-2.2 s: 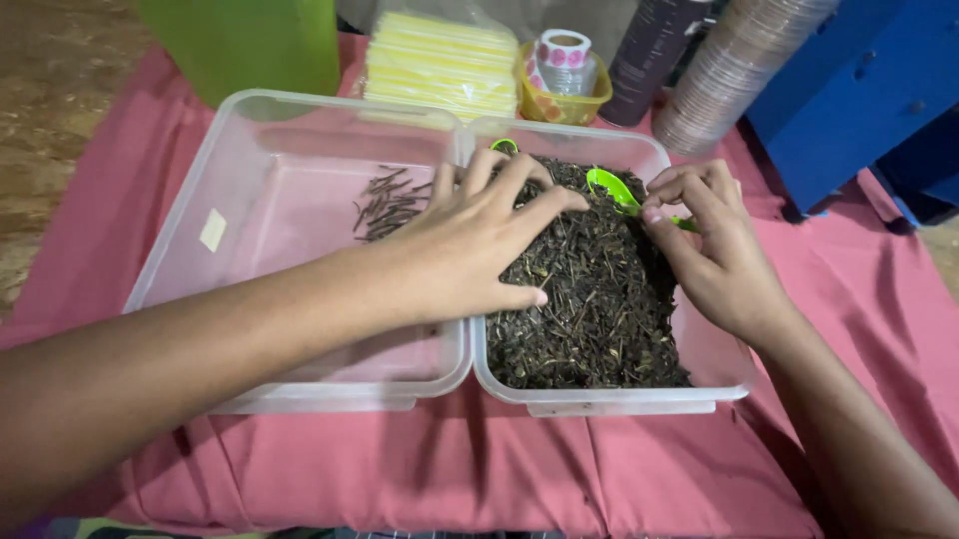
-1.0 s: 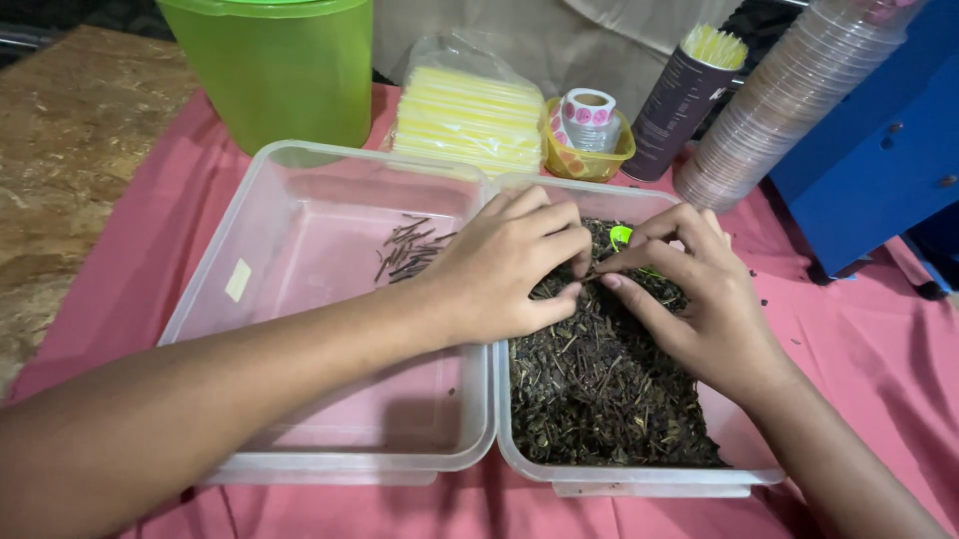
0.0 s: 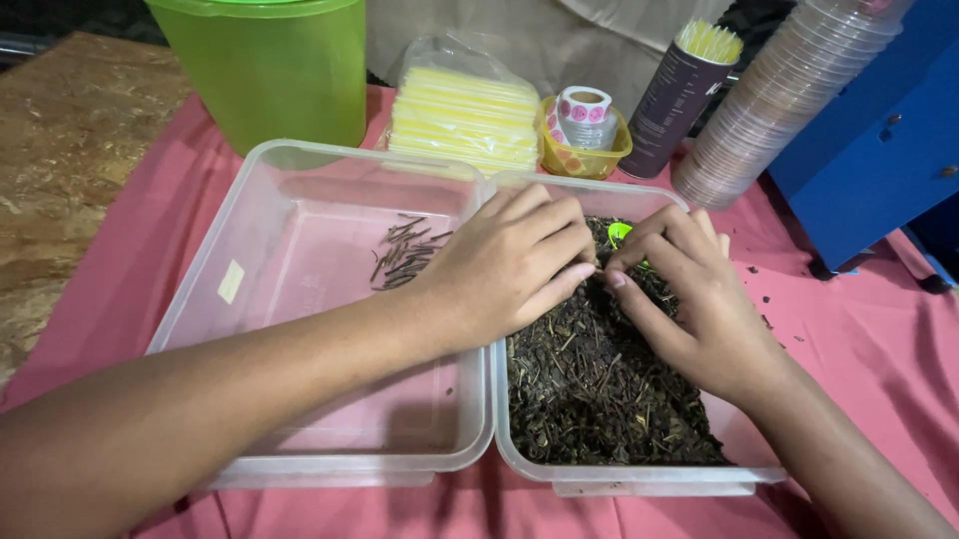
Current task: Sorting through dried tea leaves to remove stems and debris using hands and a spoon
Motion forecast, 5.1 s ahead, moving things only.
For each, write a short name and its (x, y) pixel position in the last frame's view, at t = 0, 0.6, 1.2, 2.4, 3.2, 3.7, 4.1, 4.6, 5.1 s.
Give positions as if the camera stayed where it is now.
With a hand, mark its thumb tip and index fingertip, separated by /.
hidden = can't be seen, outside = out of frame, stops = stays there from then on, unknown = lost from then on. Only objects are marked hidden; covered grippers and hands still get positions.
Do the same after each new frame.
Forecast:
left hand: (598, 268)/(584, 255) (583, 280)/(580, 265) (589, 278)/(580, 261) (589, 272)/(574, 261) (589, 285)/(572, 263) (590, 288)/(572, 263) (593, 273)/(574, 263) (586, 285)/(574, 269) (588, 279)/(576, 268)
right hand: (613, 277)/(613, 278) (604, 286)/(615, 275) (603, 287)/(606, 279) (605, 281)/(608, 275) (601, 286)/(609, 281) (603, 287)/(608, 278) (673, 259)/(693, 259) (695, 274)/(714, 261) (730, 288)/(713, 266)

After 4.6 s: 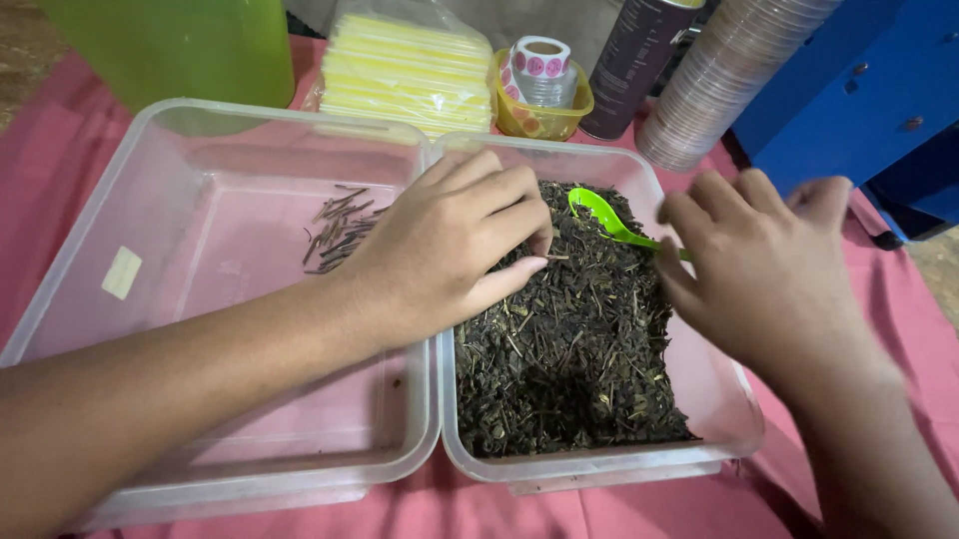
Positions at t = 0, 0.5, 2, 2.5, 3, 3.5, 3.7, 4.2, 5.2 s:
green plastic spoon: (613, 223) (613, 223) (660, 173) (651, 228) (643, 199) (624, 300) (633, 298) (619, 289) (624, 300)
thin brown tea stem: (554, 258) (557, 253) (559, 249) (562, 250) (553, 215) (545, 212) (549, 213) (549, 222) (548, 234)
left hand: (548, 260)/(534, 244) (550, 254)/(536, 243) (551, 248)/(535, 240) (549, 251)/(537, 241) (540, 215)/(524, 215) (529, 214)/(517, 219) (532, 215)/(521, 219) (539, 227)/(523, 221) (534, 239)/(524, 233)
right hand: (666, 243)/(685, 228) (702, 257)/(684, 233) (726, 189)/(724, 190) (687, 234)/(655, 225) (691, 202)/(654, 186) (654, 293)/(622, 281) (660, 290)/(629, 277) (652, 264)/(632, 263) (653, 285)/(616, 272)

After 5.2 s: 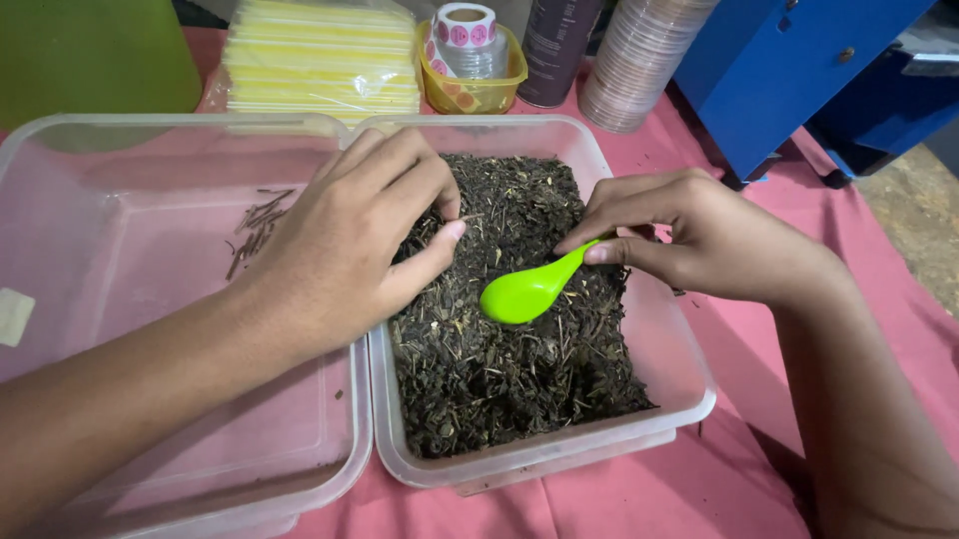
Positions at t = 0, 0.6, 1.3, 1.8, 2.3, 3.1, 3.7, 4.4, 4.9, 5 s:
green plastic spoon: (542, 283) (567, 149) (559, 191) (570, 277) (586, 209) (549, 240) (513, 287) (526, 281) (552, 279) (562, 333)
right hand: (589, 257)/(552, 248) (626, 138)/(612, 135) (611, 172)/(596, 183) (621, 254)/(577, 236) (627, 188)/(577, 210) (590, 212)/(564, 199) (559, 251)/(553, 253) (565, 256)/(562, 248) (604, 230)/(602, 250) (595, 292)/(589, 297)

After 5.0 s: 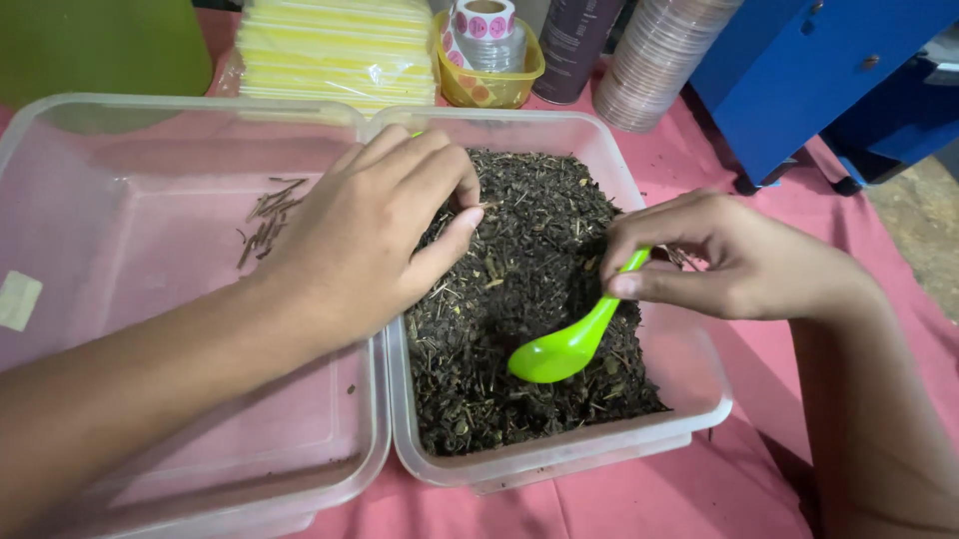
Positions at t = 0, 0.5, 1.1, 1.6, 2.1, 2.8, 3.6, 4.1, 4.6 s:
green plastic spoon: (580, 334) (567, 321) (567, 321) (567, 321) (567, 321) (567, 321) (594, 293) (599, 275) (597, 248)
thin brown tea stem: (487, 205) (498, 225) (531, 231) (289, 226) hidden hidden hidden hidden hidden
left hand: (473, 215)/(462, 206) (489, 234)/(468, 227) (532, 222)/(497, 209) (302, 275)/(260, 272) (282, 258)/(236, 290) (562, 267)/(548, 217) (503, 192)/(504, 164) (506, 186)/(501, 174) (488, 222)/(480, 225)
right hand: (615, 293)/(608, 299) (592, 232)/(601, 218) (530, 258)/(555, 245) (334, 259)/(337, 245) (326, 218)/(322, 205) (631, 273)/(609, 222) (663, 253)/(649, 238) (656, 274)/(635, 236) (665, 241)/(645, 226)

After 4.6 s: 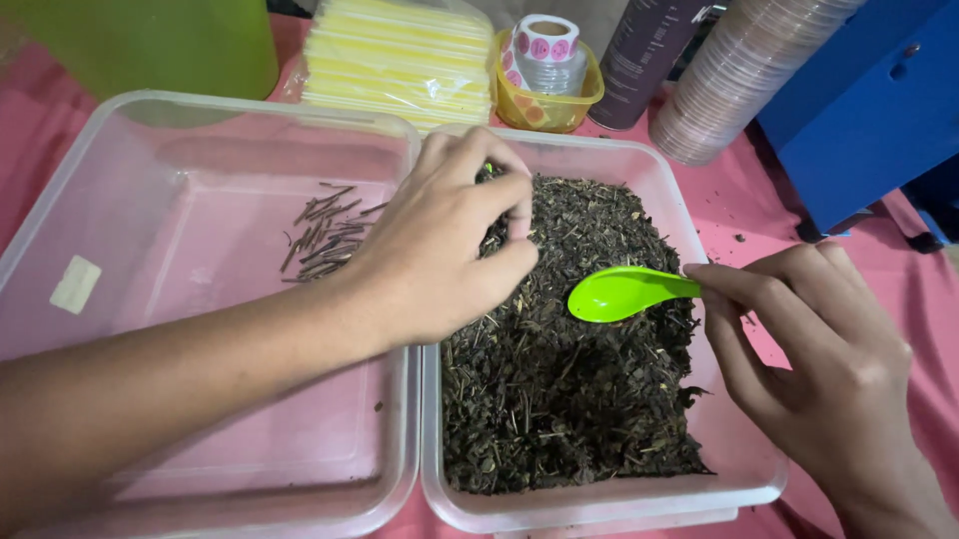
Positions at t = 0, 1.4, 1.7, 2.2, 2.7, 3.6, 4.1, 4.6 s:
left hand: (521, 245)/(513, 247) (574, 260)/(576, 254) (582, 279)/(598, 256) (584, 284)/(589, 252) (591, 294)/(584, 257) (575, 268)/(565, 253) (580, 267)/(567, 252) (575, 263)/(557, 259)
right hand: (711, 285)/(691, 267) (700, 295)/(672, 267) (674, 265)/(671, 244) (608, 285)/(618, 286) (606, 289)/(611, 278) (604, 285)/(609, 269) stops

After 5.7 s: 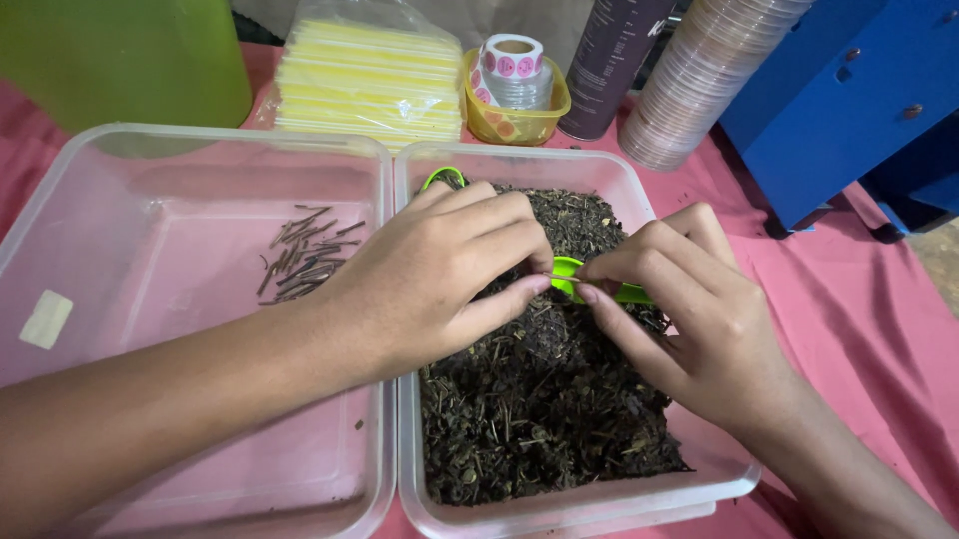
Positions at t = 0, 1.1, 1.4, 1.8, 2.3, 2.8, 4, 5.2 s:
thin brown tea stem: (565, 277) (561, 285) (564, 284) (565, 282) (564, 284) (560, 287) (566, 256) (558, 245)
left hand: (547, 283)/(534, 270) (547, 288)/(535, 274) (549, 288)/(531, 279) (548, 280)/(540, 272) (548, 282)/(536, 277) (548, 291)/(535, 280) (542, 256)/(528, 263) (531, 247)/(527, 253)
right hand: (584, 291)/(589, 282) (578, 302)/(584, 289) (583, 297)/(581, 286) (586, 295)/(577, 285) (580, 300)/(585, 285) (577, 300)/(588, 286) (635, 316)/(661, 299) (610, 297)/(605, 302)

